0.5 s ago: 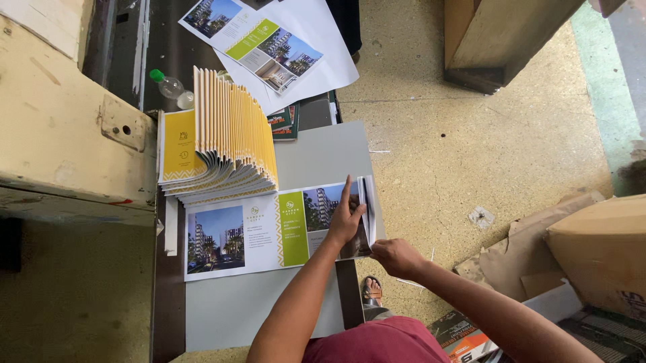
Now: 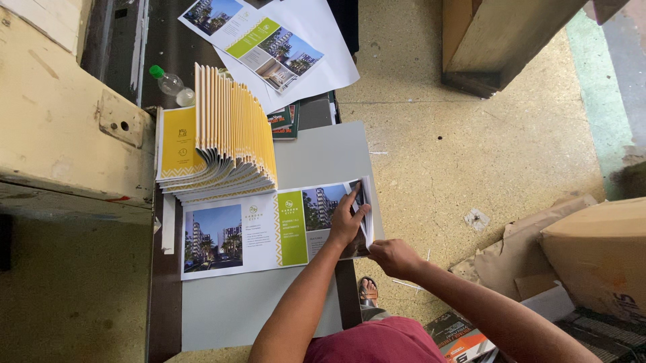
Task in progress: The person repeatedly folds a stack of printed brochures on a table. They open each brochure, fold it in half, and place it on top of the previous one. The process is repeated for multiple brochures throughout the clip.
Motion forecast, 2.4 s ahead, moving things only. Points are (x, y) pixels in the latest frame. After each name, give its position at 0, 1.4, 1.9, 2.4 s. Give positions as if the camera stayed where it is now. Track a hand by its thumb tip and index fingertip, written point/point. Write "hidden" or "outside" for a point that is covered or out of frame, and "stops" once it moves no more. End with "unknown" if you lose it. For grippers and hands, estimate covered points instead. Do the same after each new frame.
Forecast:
printed brochure with yellow back: (286, 227) (283, 227) (274, 232) (224, 239)
left hand: (366, 201)/(357, 181) (370, 207)/(359, 192) (278, 233)/(281, 219) (206, 241)/(191, 230)
right hand: (371, 255)/(375, 258) (369, 250)/(387, 257) (318, 234)/(312, 213) (251, 245)/(246, 230)

